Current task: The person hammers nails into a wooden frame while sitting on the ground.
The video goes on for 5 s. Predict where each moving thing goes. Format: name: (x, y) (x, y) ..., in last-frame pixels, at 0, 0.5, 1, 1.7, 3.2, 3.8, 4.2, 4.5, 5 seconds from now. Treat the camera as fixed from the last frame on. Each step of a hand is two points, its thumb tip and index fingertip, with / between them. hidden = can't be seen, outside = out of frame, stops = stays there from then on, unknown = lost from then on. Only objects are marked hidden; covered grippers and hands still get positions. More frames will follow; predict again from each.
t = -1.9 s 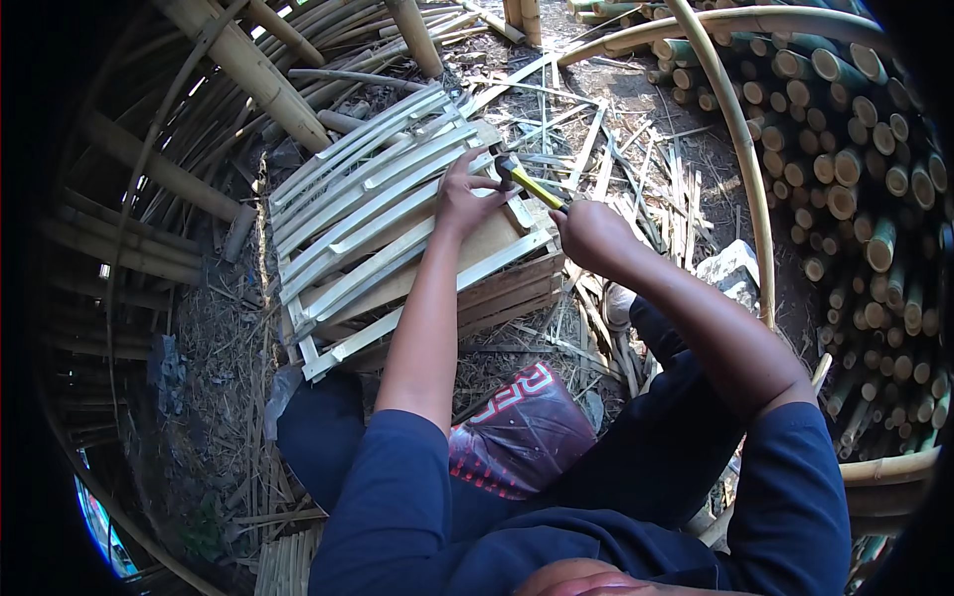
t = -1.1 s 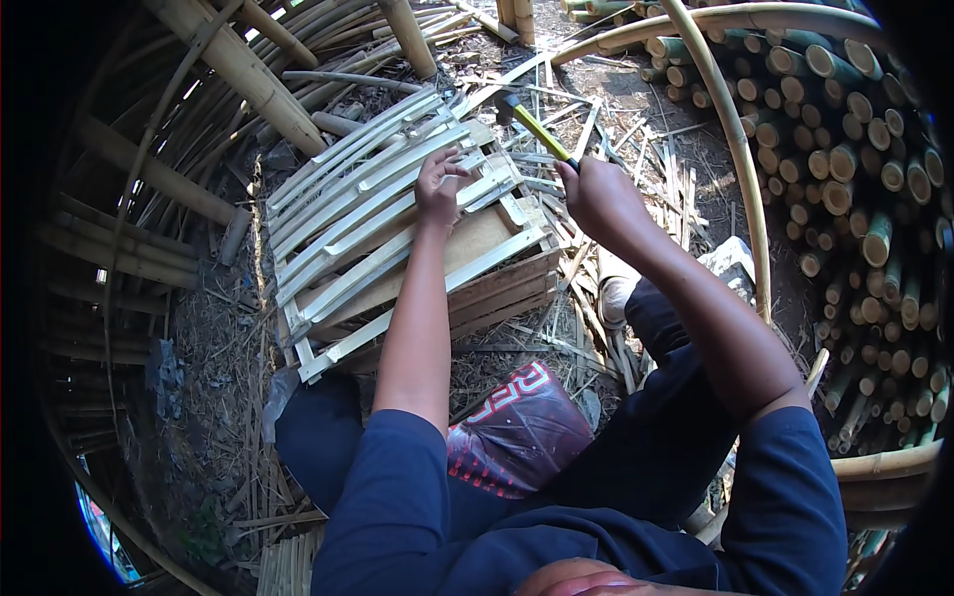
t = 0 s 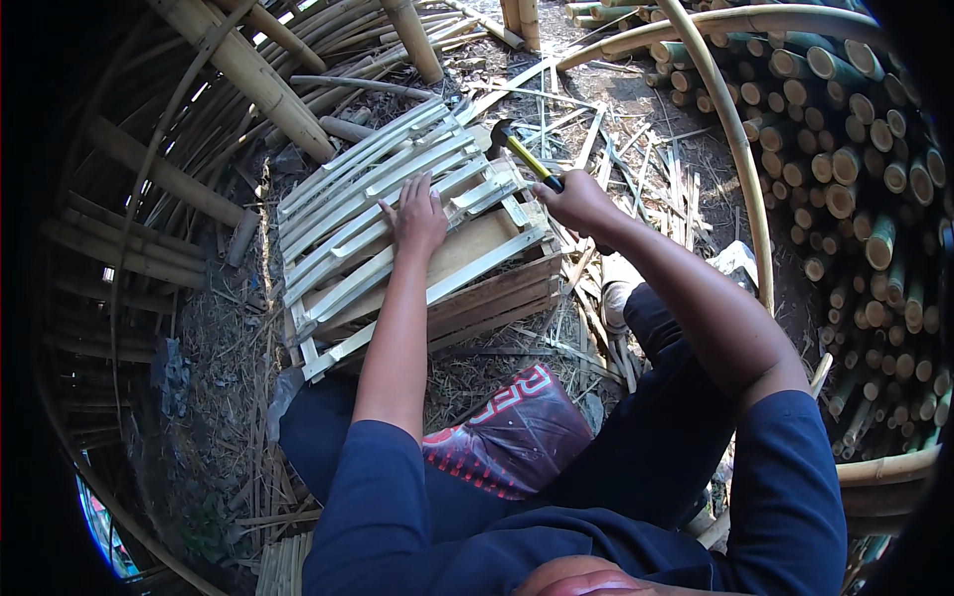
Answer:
yellow-handled claw hammer: (526, 156) (512, 140) (529, 162) (528, 180) (529, 192) (528, 196) (525, 172) (519, 165) (519, 146)
left hand: (433, 193)/(428, 174) (502, 197)/(489, 184) (507, 199)/(497, 191) stops
right hand: (535, 188)/(558, 209) (518, 175)/(534, 191) (541, 193)/(559, 209) (552, 206)/(569, 224) (550, 218)/(570, 229) (550, 222)/(569, 234) (548, 206)/(568, 222) (544, 200)/(564, 213) (544, 186)/(563, 201)

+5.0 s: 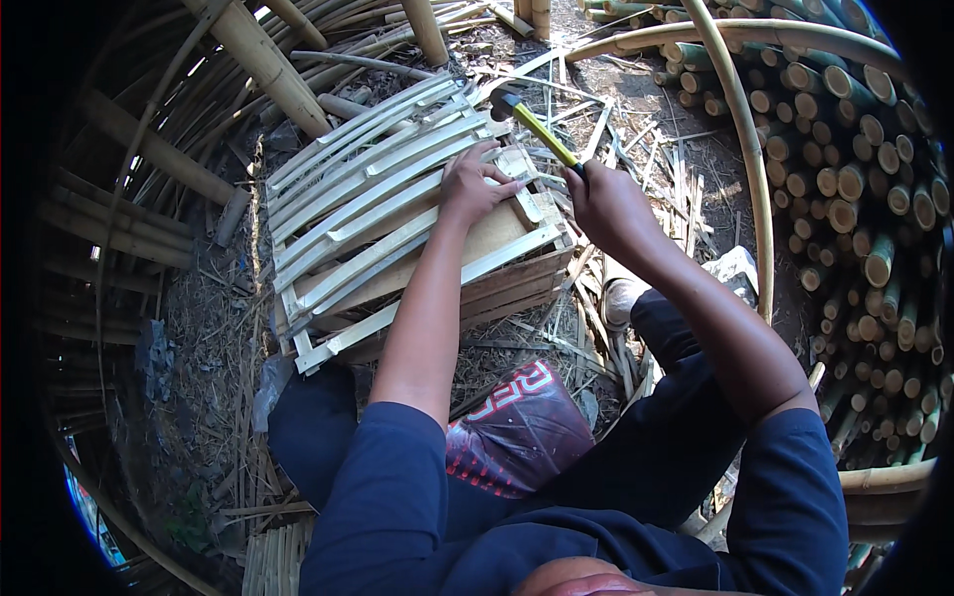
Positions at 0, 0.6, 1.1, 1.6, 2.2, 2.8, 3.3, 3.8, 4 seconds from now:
yellow-handled claw hammer: (541, 133) (545, 181) (544, 175) (546, 169) (523, 150) (545, 170) (533, 154) (524, 143) (532, 184)
left hand: (522, 186)/(507, 183) (523, 187)/(507, 184) (524, 187)/(508, 184) (518, 185)/(505, 182) (446, 160)/(450, 155) (430, 191)/(411, 165) stops
right hand: (566, 177)/(582, 195) (566, 203)/(584, 216) (565, 206)/(583, 220) (567, 201)/(589, 223) (544, 184)/(568, 209) (565, 195)/(585, 216) (560, 188)/(583, 200) (554, 187)/(575, 196) (555, 208)/(576, 219)

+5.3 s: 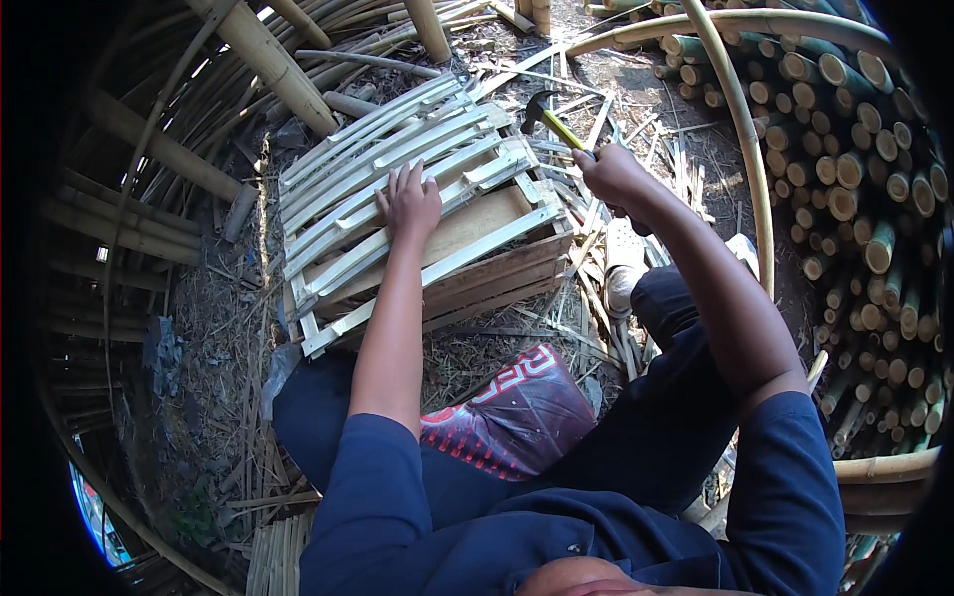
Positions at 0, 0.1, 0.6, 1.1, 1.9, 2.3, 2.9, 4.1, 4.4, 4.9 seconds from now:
yellow-handled claw hammer: (563, 133) (570, 127) (557, 128) (559, 144) (552, 165) stops
left hand: (430, 178)/(420, 159) (430, 178)/(423, 163) (521, 167)/(514, 159) (520, 169)/(510, 165) stops
right hand: (575, 153)/(596, 184) (574, 149)/(596, 181) (571, 153)/(596, 187) (571, 171)/(592, 193) (574, 186)/(591, 204) (576, 188)/(594, 207) (572, 192)/(588, 207) stops

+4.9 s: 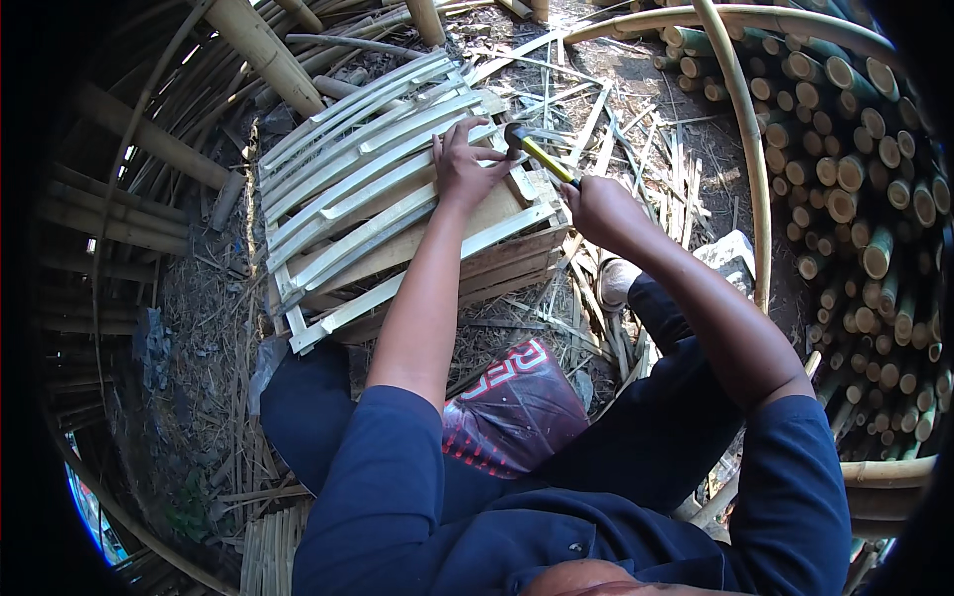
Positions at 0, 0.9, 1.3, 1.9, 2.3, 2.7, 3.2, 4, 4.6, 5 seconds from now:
yellow-handled claw hammer: (544, 158) (536, 140) (540, 158) (539, 153) (540, 156) (534, 137) (528, 141) (535, 140) (537, 154) (531, 151)

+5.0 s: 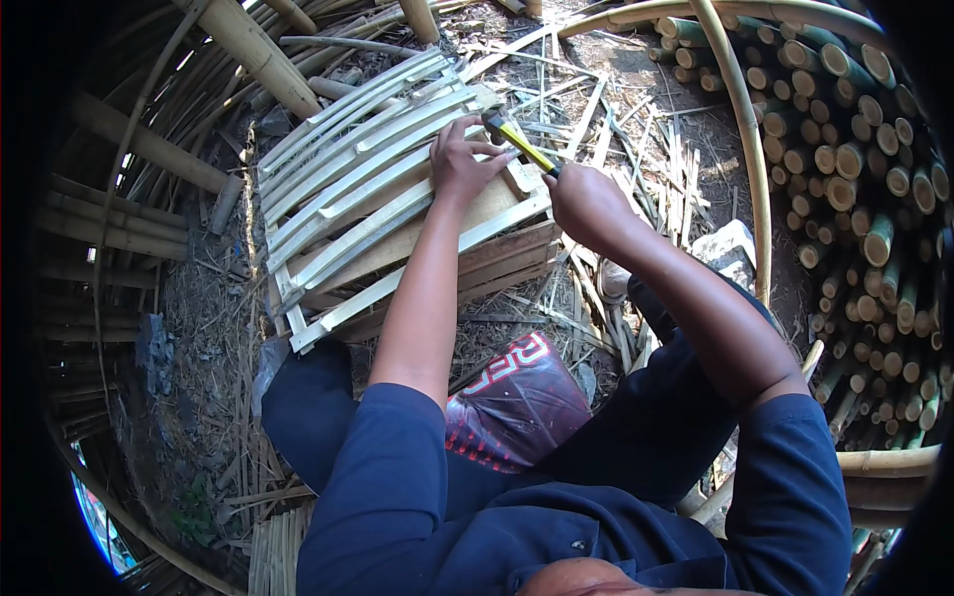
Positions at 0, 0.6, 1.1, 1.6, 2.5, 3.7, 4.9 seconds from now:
yellow-handled claw hammer: (525, 146) (530, 155) (527, 156) (539, 148) (546, 125) (533, 150) (525, 131)
right hand: (548, 186)/(566, 202) (550, 189)/(566, 201) (562, 190)/(558, 190) (578, 178)/(568, 177) (577, 156)/(579, 153) (553, 172)/(574, 192) (547, 162)/(572, 189)

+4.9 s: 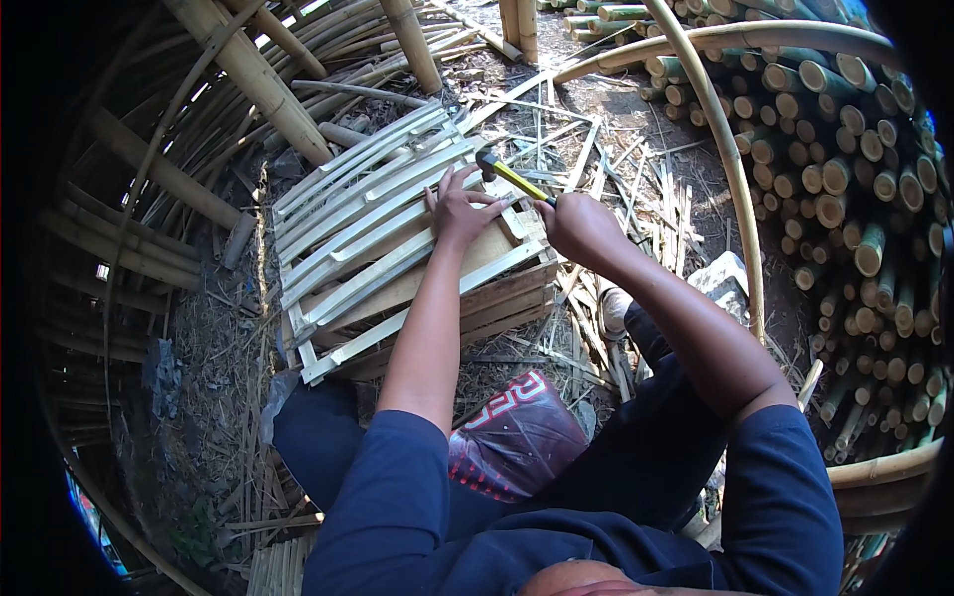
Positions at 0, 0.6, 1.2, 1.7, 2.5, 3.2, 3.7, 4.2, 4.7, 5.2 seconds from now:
yellow-handled claw hammer: (519, 180) (517, 179) (522, 188) (518, 185) (517, 186) (520, 194) (524, 199) (517, 183) (516, 176) (518, 190)

